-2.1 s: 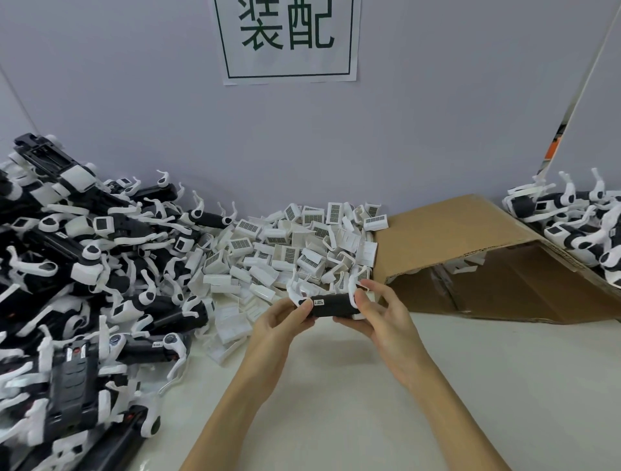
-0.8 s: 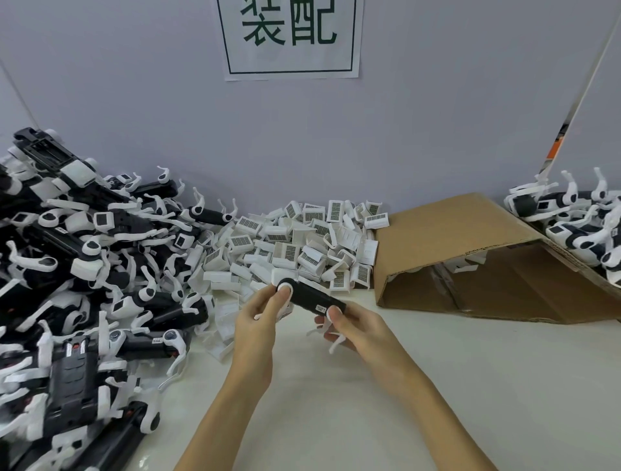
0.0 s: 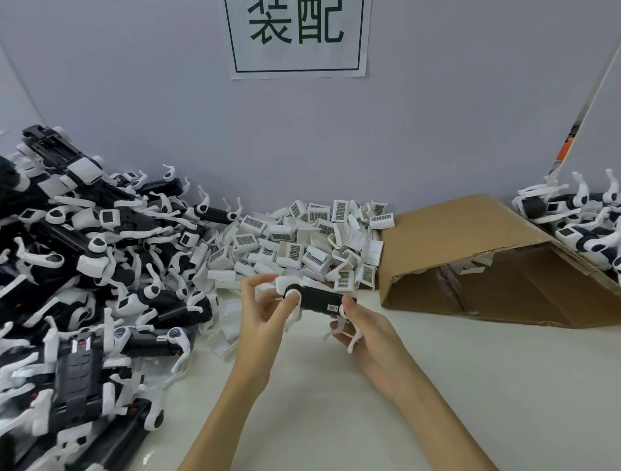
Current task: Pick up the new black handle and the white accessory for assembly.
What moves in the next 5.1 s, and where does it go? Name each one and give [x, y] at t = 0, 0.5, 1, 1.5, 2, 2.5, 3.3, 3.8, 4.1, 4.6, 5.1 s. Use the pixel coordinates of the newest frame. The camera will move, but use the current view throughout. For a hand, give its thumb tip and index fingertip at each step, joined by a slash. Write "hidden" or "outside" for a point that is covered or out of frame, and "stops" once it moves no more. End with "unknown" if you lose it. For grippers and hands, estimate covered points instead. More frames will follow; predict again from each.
black handle with white legs: [318, 299] [319, 293] [308, 313] [295, 323] [322, 329] [305, 288] [279, 276] [325, 300] [328, 318] [333, 318] [336, 314]
white barcode cover: hidden hidden hidden hidden hidden hidden [347, 276] [381, 292] [348, 303] stops
left hand: [300, 293]/[282, 279] [298, 289]/[286, 268] [294, 294]/[298, 289] [244, 283]/[275, 293] [303, 310]/[309, 332] [296, 303]/[286, 286] [281, 284]/[266, 286] [313, 307]/[304, 291] [313, 305]/[319, 302] [321, 302]/[323, 297] [322, 300]/[323, 301]
right hand: [343, 297]/[326, 308] [338, 299]/[334, 298] [318, 338]/[322, 286] [306, 343]/[316, 303] [338, 305]/[332, 343] [354, 292]/[339, 286] [354, 281]/[352, 282] [368, 297]/[372, 282] [340, 314]/[344, 282] [317, 335]/[336, 284] [325, 321]/[338, 288]

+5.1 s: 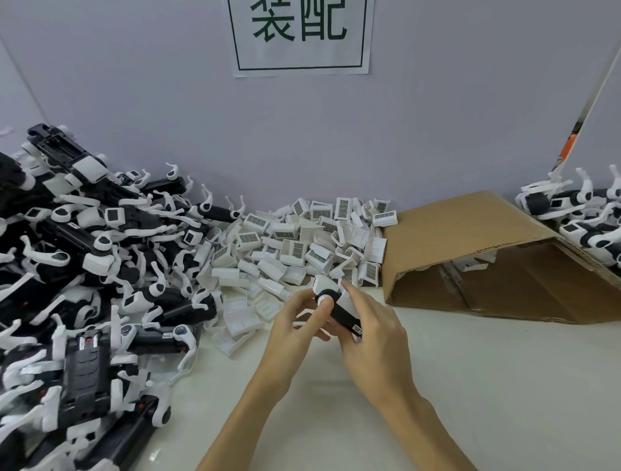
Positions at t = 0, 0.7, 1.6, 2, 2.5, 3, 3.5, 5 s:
black handle with white legs: [341, 311] [337, 312] [336, 315] [333, 304] [332, 307] [342, 307] [326, 306] [339, 308]
white barcode cover: [348, 302] [345, 305] [340, 317] [334, 310] [331, 311] [343, 302] [326, 301] hidden
left hand: [327, 297]/[328, 298] [330, 301]/[326, 298] [333, 316]/[327, 293] [318, 299]/[320, 286] [324, 303]/[322, 288] [340, 324]/[336, 286] [318, 320]/[318, 292] [332, 304]/[335, 289]
right hand: [330, 318]/[343, 285] [333, 323]/[338, 287] [329, 323]/[338, 303] [337, 313]/[350, 292] [342, 306]/[346, 308] [363, 292]/[352, 302] [330, 319]/[368, 309] [338, 324]/[339, 293]

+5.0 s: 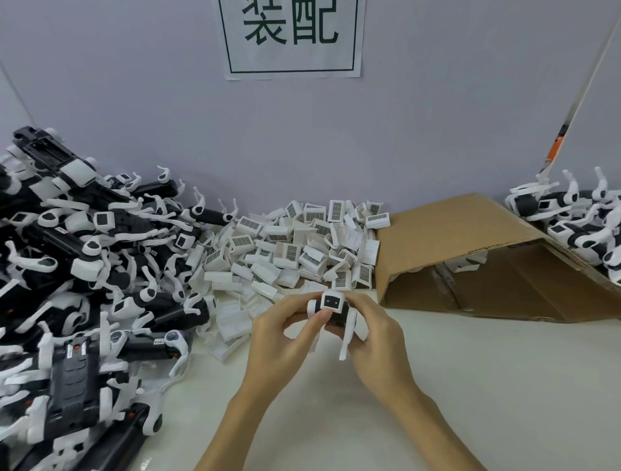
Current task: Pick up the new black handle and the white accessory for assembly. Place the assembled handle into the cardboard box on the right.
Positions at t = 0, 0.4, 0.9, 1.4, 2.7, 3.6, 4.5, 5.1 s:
black handle with white legs: [179, 318] [179, 318] [179, 318] [176, 317] [324, 301] [325, 298] [326, 308] [335, 319]
left hand: [325, 306]/[328, 291] [279, 283]/[298, 281] [268, 297]/[270, 294] [214, 329]/[194, 314] [306, 296]/[312, 297] [302, 292]/[315, 293] [310, 328]/[306, 283] [319, 302]/[308, 283]
right hand: [332, 326]/[333, 296] [332, 313]/[338, 299] [388, 249]/[364, 255] [339, 309]/[321, 317] [352, 290]/[336, 306] [357, 290]/[341, 299] [364, 298]/[350, 283] [351, 299]/[360, 275]

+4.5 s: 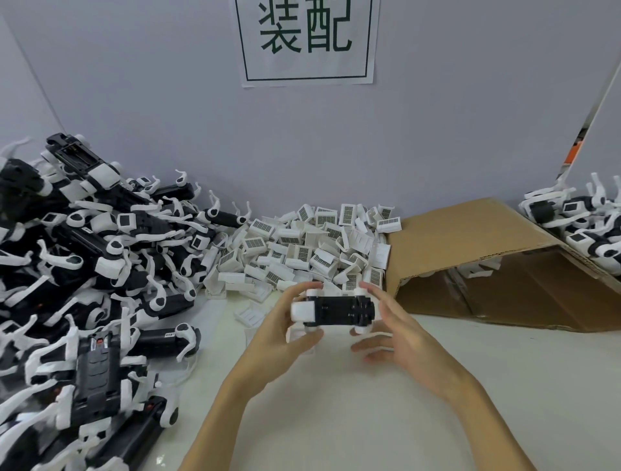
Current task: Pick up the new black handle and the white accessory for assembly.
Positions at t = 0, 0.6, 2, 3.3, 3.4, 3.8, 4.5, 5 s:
black handle with white legs: [337, 310] [346, 321] [322, 298] [354, 321] [354, 320] [359, 322] [281, 287] [286, 293]
white barcode cover: hidden hidden hidden hidden hidden hidden [300, 344] [359, 321]
left hand: [321, 330]/[318, 285] [330, 304]/[319, 285] [336, 321]/[309, 277] [351, 326]/[344, 294] [354, 328]/[344, 296] [332, 307]/[325, 286] [252, 274]/[274, 274] [258, 277]/[274, 283]
right hand: [374, 301]/[360, 286] [361, 302]/[371, 279] [339, 330]/[340, 282] [363, 301]/[335, 313] [364, 300]/[337, 315] [366, 293]/[342, 314] [303, 364]/[287, 335] [362, 323]/[361, 300]

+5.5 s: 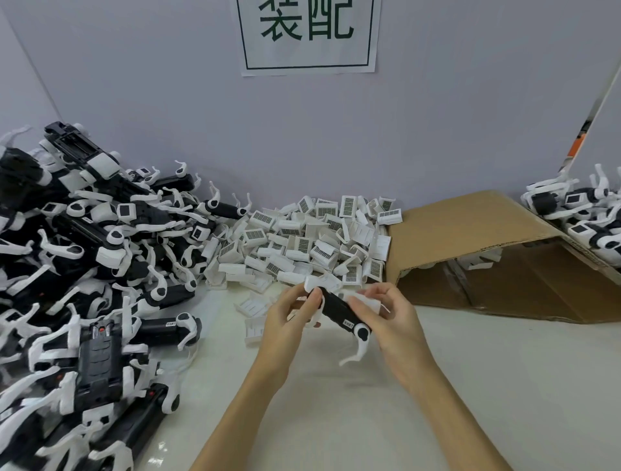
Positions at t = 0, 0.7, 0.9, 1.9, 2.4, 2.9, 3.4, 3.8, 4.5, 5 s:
black handle with white legs: [337, 310] [337, 308] [334, 307] [333, 311] [337, 308] [344, 303] [337, 311] [318, 305] [326, 303] [339, 309]
white barcode cover: [364, 305] [370, 287] [376, 285] [341, 301] [343, 301] [346, 307] [339, 313] [325, 308] [334, 297] [340, 301]
left hand: [319, 289]/[328, 294] [314, 283]/[324, 293] [311, 284]/[322, 295] [319, 288]/[331, 291] [323, 291]/[333, 290] [319, 297]/[320, 273] [333, 311]/[329, 298] [313, 287]/[313, 289] [320, 286]/[315, 300] [333, 321]/[330, 288]
right hand: [348, 299]/[363, 298] [358, 297]/[365, 270] [369, 284]/[372, 269] [324, 325]/[336, 284] [329, 318]/[337, 285] [346, 311]/[345, 295] [334, 320]/[337, 299] [331, 328]/[322, 288] [325, 322]/[336, 288] [345, 322]/[346, 292]

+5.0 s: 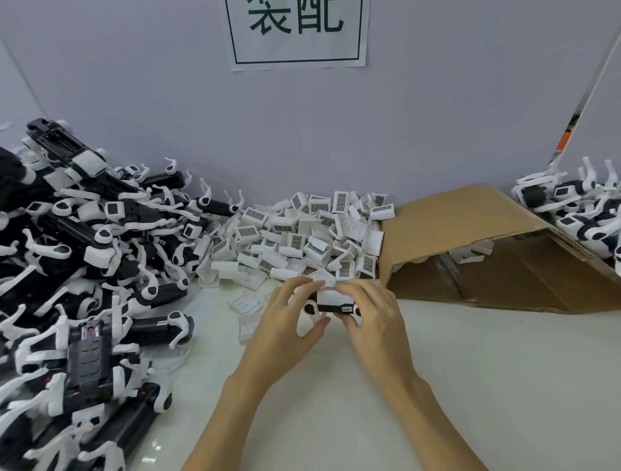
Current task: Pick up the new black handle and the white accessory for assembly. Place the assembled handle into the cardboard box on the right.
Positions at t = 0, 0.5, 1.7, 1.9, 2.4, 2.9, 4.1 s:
black handle with white legs: [332, 304] [332, 305] [331, 301] [331, 298] [320, 286] [347, 257] hidden
white barcode cover: [333, 296] [335, 295] hidden hidden [324, 283] [354, 246] hidden
black handle with white legs: [155, 330] [155, 330] [155, 330] [155, 330] [155, 330] [155, 330] [176, 329]
left hand: [326, 316]/[323, 283] [328, 303]/[319, 271] [310, 280]/[325, 278] [304, 276]/[324, 274] [306, 299]/[297, 263] [247, 265]/[268, 261] [236, 318]/[238, 303]
right hand: [338, 317]/[339, 288] [325, 316]/[335, 291] [324, 314]/[330, 288] [331, 312]/[333, 286] [343, 294]/[352, 258] [371, 257]/[354, 281] [325, 303]/[308, 305]

